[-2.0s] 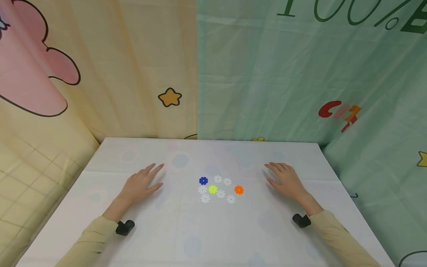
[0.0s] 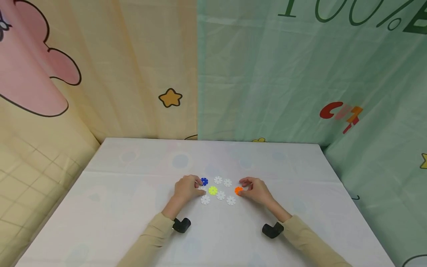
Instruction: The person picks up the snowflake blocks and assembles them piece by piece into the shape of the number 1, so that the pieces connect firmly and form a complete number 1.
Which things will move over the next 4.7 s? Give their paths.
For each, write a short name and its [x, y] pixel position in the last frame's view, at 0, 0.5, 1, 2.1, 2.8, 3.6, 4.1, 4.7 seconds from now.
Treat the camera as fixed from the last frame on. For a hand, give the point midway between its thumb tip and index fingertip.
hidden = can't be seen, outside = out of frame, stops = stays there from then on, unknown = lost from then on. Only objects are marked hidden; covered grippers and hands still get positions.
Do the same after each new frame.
orange snowflake block: [239, 191] [239, 191] [238, 190] [239, 189] [238, 185] [228, 169] [224, 169] [222, 169]
white snowflake block: [203, 189] [202, 189] [202, 189] [195, 191] [197, 183] [211, 173] [214, 170] [216, 171]
left hand: [202, 191] [202, 191] [202, 191] [196, 194] [197, 185] [210, 174] [213, 170] [214, 171]
right hand: [237, 190] [238, 192] [237, 192] [237, 191] [237, 183] [227, 169] [224, 169] [221, 171]

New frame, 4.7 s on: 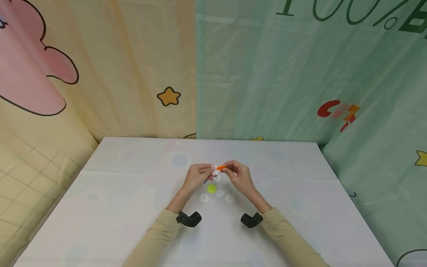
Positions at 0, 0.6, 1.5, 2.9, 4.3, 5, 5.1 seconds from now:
orange snowflake block: [221, 168] [222, 168] [212, 172] [201, 171] [212, 174] [215, 173] [215, 173]
white snowflake block: [215, 169] [216, 170] [206, 174] [196, 173] hidden hidden hidden
white snowflake block: [230, 198] [230, 198] [230, 198] [230, 199] [224, 167] stops
left hand: [213, 169] [215, 169] [211, 175] [201, 173] [211, 178] [214, 177] [214, 177]
right hand: [220, 169] [222, 168] [223, 171] [230, 200] [221, 165] stops

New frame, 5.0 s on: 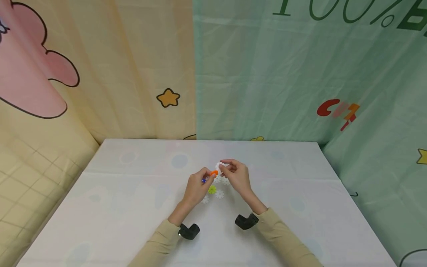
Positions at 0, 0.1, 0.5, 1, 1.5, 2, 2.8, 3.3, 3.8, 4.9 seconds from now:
orange snowflake block: [214, 173] [214, 173] [215, 173] [214, 171] [210, 172] [207, 174] [198, 176] [198, 176] [198, 176] [204, 180]
white snowflake block: [220, 167] [220, 166] [219, 168] [218, 167] [216, 169] [212, 172] [204, 173] stops
white snowflake block: [220, 194] [220, 194] [220, 194] [220, 194] [220, 194] [220, 194] [220, 194] [220, 194] [220, 194] [219, 167]
left hand: [213, 177] [213, 177] [213, 177] [212, 175] [210, 175] [212, 174] [203, 174] stops
right hand: [218, 164] [218, 164] [216, 165] [217, 165] [216, 166] [215, 167] [219, 186] [218, 195] [218, 196] [217, 165]

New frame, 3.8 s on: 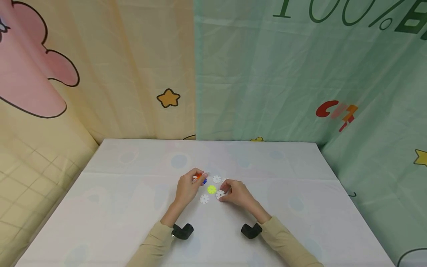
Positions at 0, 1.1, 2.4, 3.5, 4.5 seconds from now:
white snowflake block: [205, 175] [206, 173] [211, 170] [203, 170] [193, 170]
white snowflake block: [220, 194] [219, 167] [216, 163] [208, 165] [198, 165]
left hand: [205, 176] [207, 175] [209, 172] [205, 169] [197, 167]
right hand: [219, 197] [217, 165] [215, 162] [209, 164] [205, 189]

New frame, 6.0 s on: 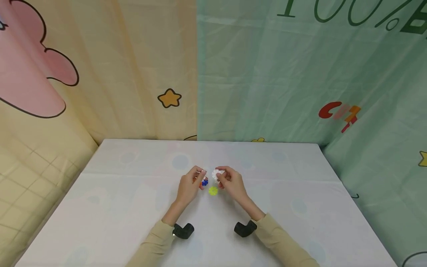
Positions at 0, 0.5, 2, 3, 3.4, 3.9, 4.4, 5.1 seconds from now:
white snowflake block: [217, 174] [217, 168] [213, 171] [206, 171] [205, 172] [206, 174] [210, 174] [212, 176]
yellow snowflake block: [213, 191] [213, 191] [213, 191] [213, 191] [213, 191] [217, 180] [217, 168] [217, 170]
right hand: [214, 173] [216, 166] [213, 167] [211, 187] [211, 192] [215, 179] [216, 166] [215, 169]

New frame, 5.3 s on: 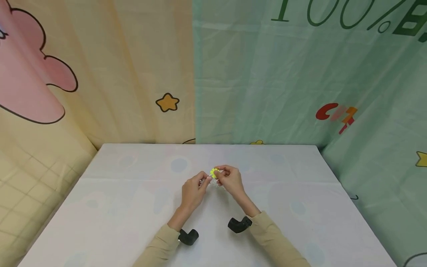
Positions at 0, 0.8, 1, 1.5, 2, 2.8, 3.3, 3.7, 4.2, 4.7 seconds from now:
white snowflake block: hidden [226, 185] [226, 185] [226, 185] [226, 185] [225, 169] [221, 166] [219, 166] stops
left hand: [209, 180] [209, 177] [207, 176] [204, 173] [205, 173] [210, 173] stops
right hand: [213, 172] [216, 169] [221, 170] [226, 181] [225, 187] [223, 167] [219, 163] [218, 163] stops

